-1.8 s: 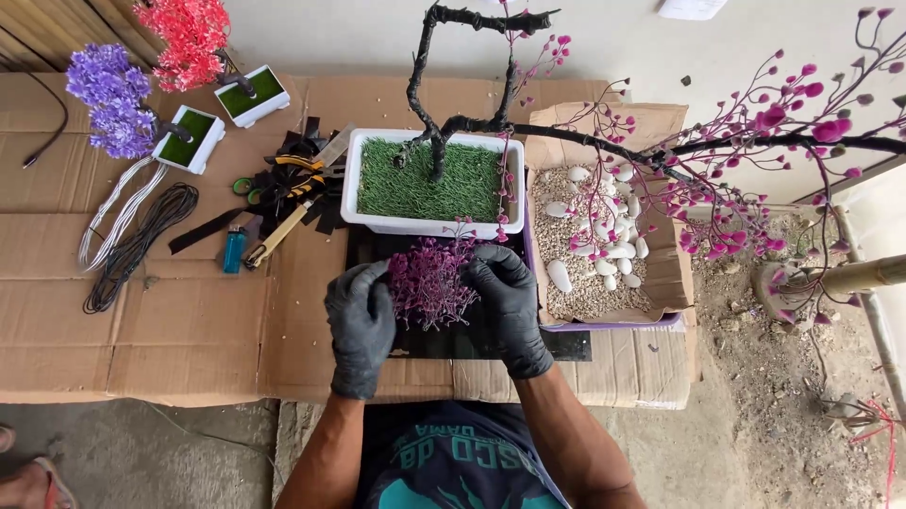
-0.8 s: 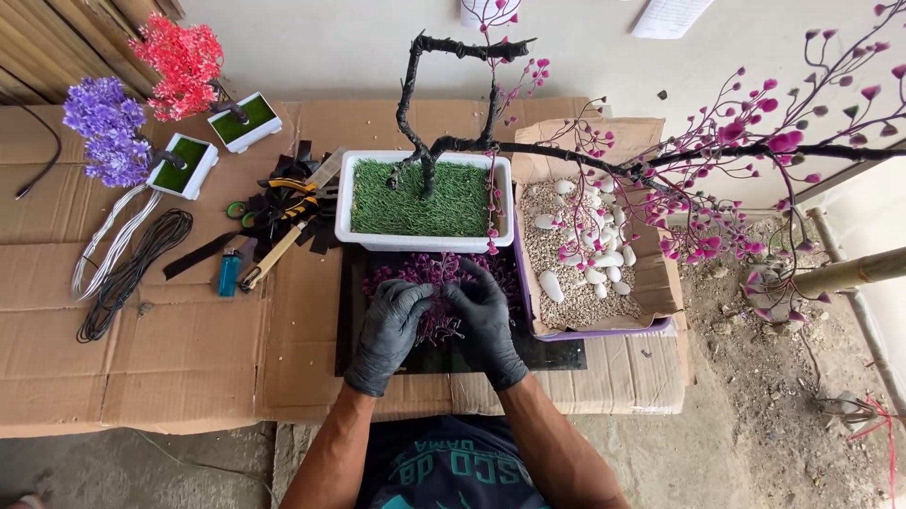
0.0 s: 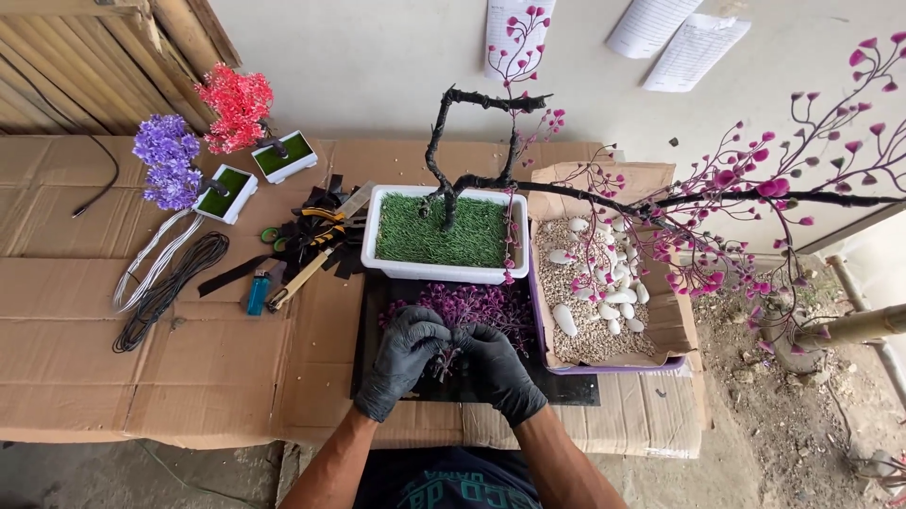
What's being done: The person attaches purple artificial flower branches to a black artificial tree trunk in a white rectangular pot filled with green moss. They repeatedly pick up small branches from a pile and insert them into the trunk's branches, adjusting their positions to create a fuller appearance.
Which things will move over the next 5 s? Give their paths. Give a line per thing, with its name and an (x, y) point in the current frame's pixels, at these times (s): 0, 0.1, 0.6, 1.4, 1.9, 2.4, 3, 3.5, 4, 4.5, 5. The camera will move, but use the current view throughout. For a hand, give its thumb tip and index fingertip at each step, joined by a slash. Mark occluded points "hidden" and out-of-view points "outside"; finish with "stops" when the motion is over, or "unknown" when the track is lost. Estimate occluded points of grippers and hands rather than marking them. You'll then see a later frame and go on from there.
purple artificial flower sprig: hidden hidden hidden hidden (522, 319) (557, 295) (593, 223) (607, 161) (596, 91) (567, 95) (576, 96)
pile of purple flower sprigs: (456, 317) (458, 317) (454, 313) (465, 319) (480, 317) (462, 320) stops
left hand: (448, 336)/(452, 330) (449, 340)/(456, 337) (447, 331)/(449, 329) (442, 335)/(449, 298) (449, 322)/(452, 300) (497, 301)/(493, 289) (525, 242)/(527, 243) (496, 173)/(501, 156) (505, 157)/(507, 131) (512, 155)/(514, 141) (511, 152)/(512, 144)
right hand: (451, 332)/(460, 336) (441, 332)/(445, 336) (451, 324)/(453, 333) (488, 319)/(494, 312) (531, 361)/(532, 345) (518, 278)/(525, 273) (523, 243)/(539, 236) (562, 141)/(557, 150) (540, 132)/(541, 139) (528, 140)/(527, 137) (526, 141)/(522, 141)

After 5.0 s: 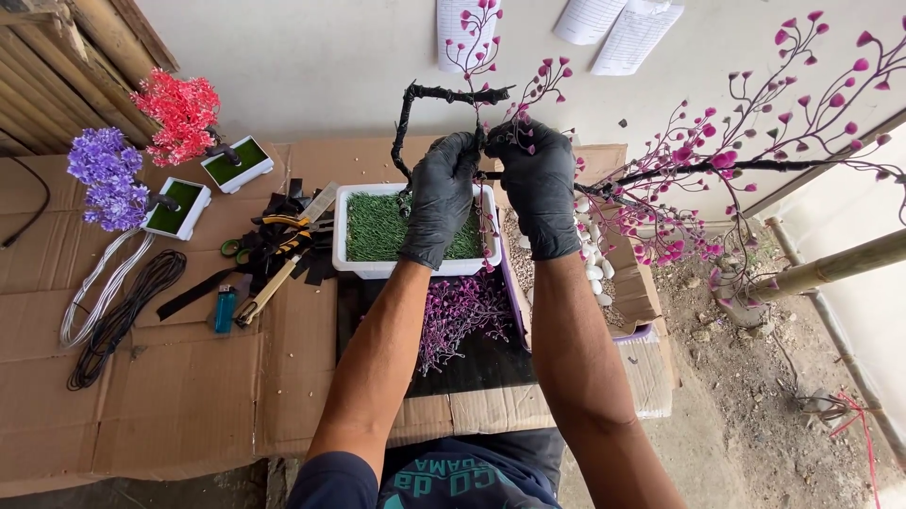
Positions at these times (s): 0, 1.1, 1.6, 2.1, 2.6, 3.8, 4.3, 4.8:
purple artificial flower sprig: (537, 89) (512, 73) (516, 77) (516, 76) (507, 73) (530, 101) (525, 97) (525, 69)
right hand: (493, 135)/(489, 136) (487, 134)/(487, 133) (489, 131)/(492, 133) (485, 137)/(486, 141) (490, 136)/(490, 142) (488, 149)/(486, 144) (504, 155)/(515, 134) (501, 248)/(529, 202)

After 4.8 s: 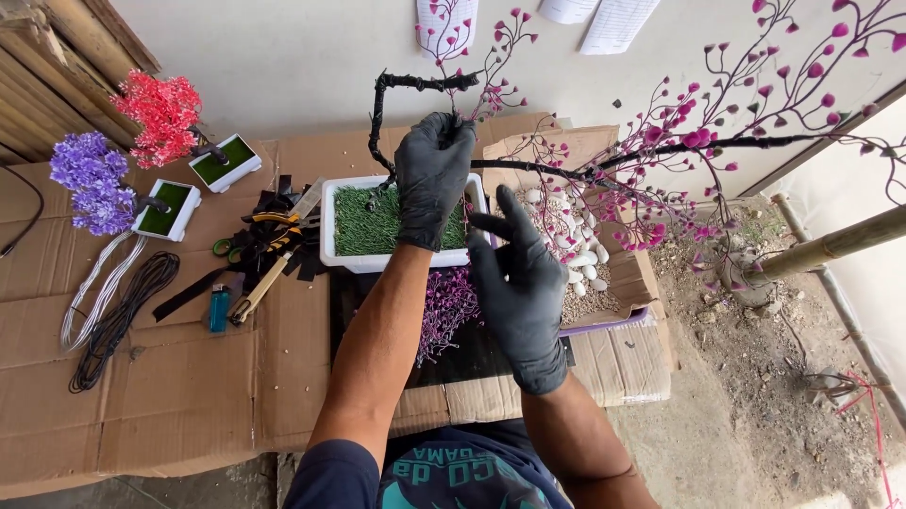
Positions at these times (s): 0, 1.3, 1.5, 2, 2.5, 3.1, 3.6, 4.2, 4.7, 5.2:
pile of purple flower sprigs: (443, 308) (443, 308) (443, 308) (443, 308) (443, 308) (443, 308) (443, 308) (380, 294) (399, 301) (405, 309)
left hand: (472, 125)/(467, 128) (320, 244)/(312, 236) (317, 218)/(305, 214) (334, 207)/(330, 210) (336, 222)/(331, 230) (344, 261)/(336, 264) (355, 338)/(346, 331) (419, 334)/(409, 329) (428, 338)/(421, 337) (424, 341)/(419, 336)
right hand: (480, 237)/(506, 189) (493, 335)/(489, 319) (488, 292)/(491, 270) (483, 242)/(487, 228) (486, 203)/(478, 194) (487, 193)/(490, 198) (500, 308)/(503, 293) (439, 322)/(446, 310) (442, 333)/(445, 327) (433, 318)/(435, 319)

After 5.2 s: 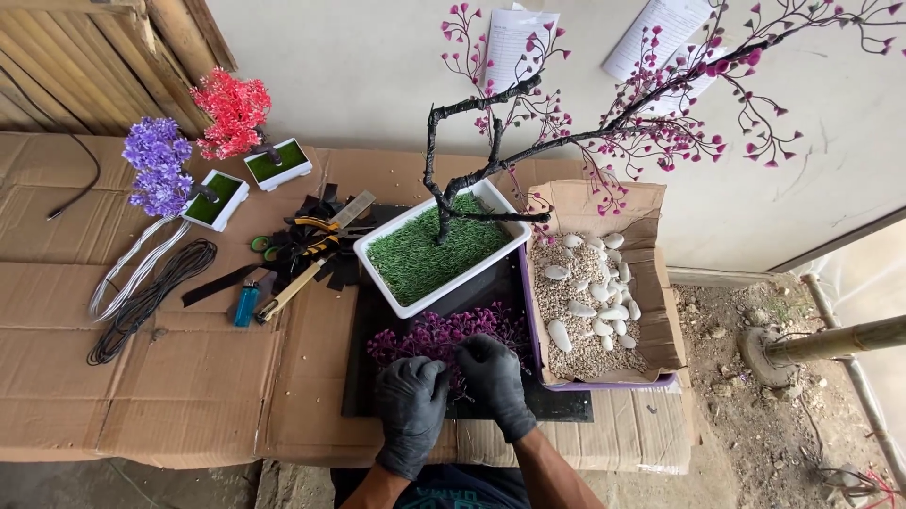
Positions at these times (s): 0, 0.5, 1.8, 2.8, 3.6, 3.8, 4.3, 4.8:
purple artificial flower sprig: hidden hidden hidden (552, 273) (537, 286) (525, 266) (525, 225) (511, 190)
left hand: (445, 371)/(442, 366) (453, 363)/(423, 336) (434, 354)/(416, 332) (496, 298)/(494, 291) (500, 256)/(497, 255) (488, 254)/(487, 251) (460, 222)/(420, 181) (452, 197)/(443, 169)
right hand: (457, 349)/(457, 350) (472, 348)/(473, 345) (496, 344)/(499, 342) (513, 309)/(521, 309) (492, 273)/(506, 264) (482, 268)/(496, 259) (469, 213)/(479, 209) (471, 182)/(470, 186)

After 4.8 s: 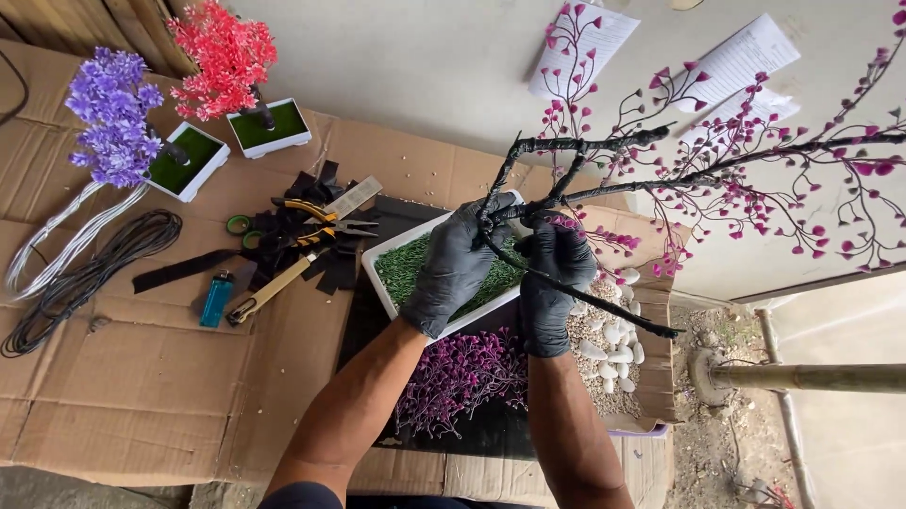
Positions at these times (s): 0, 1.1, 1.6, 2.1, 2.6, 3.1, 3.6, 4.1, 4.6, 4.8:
purple artificial flower sprig: (587, 235) (571, 232) (548, 236) (538, 226) (530, 217) (547, 213) (552, 203) (552, 203) (536, 204) (569, 193)
right hand: (535, 213)/(533, 217) (533, 221)/(536, 222) (568, 222)/(555, 211) (532, 214)/(551, 205) (525, 215)/(540, 213) (519, 209)/(529, 212) (505, 266)/(519, 259) (511, 267)/(520, 266) (515, 212)/(531, 210) (517, 205)/(528, 214)

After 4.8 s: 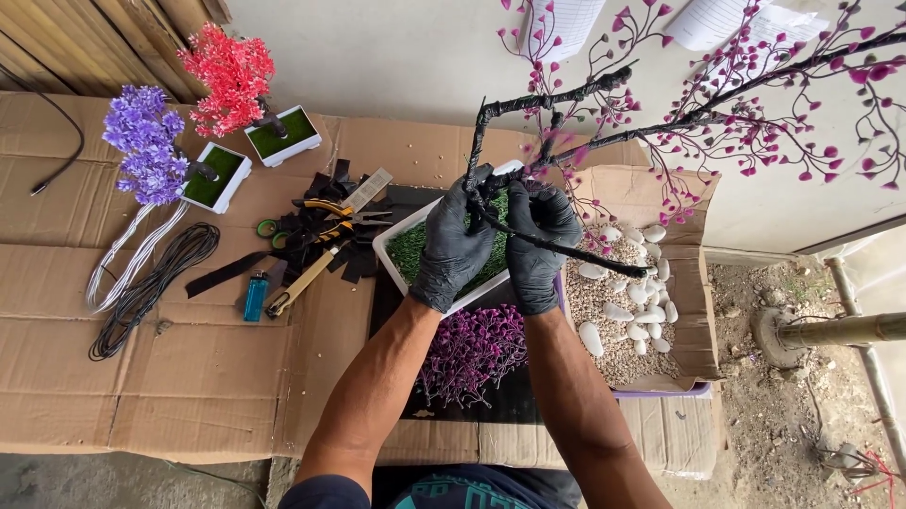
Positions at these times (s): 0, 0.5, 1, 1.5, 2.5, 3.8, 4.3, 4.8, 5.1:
white pot with green moss and black artificial tree: (460, 240) (460, 240) (460, 240) (460, 240) (460, 240) (496, 251) (487, 247) (490, 248) (496, 247)
purple artificial flower sprig: (552, 157) (544, 169) (546, 164) (546, 169) (578, 149) stops
left hand: (486, 209)/(488, 164) (491, 208)/(491, 168) (489, 207)/(488, 163) (455, 209)/(467, 162) (425, 171)/(424, 165) (452, 248)/(445, 247) (486, 152)/(477, 156) (489, 157)/(482, 154) (469, 158)/(464, 166)
right hand: (506, 176)/(517, 184) (510, 173)/(521, 176) (508, 178)/(523, 179) (505, 184)/(522, 193) (461, 308)/(510, 270) (530, 309)/(548, 248) (526, 366)/(506, 362) (516, 339)/(505, 349) (528, 330)/(517, 336)

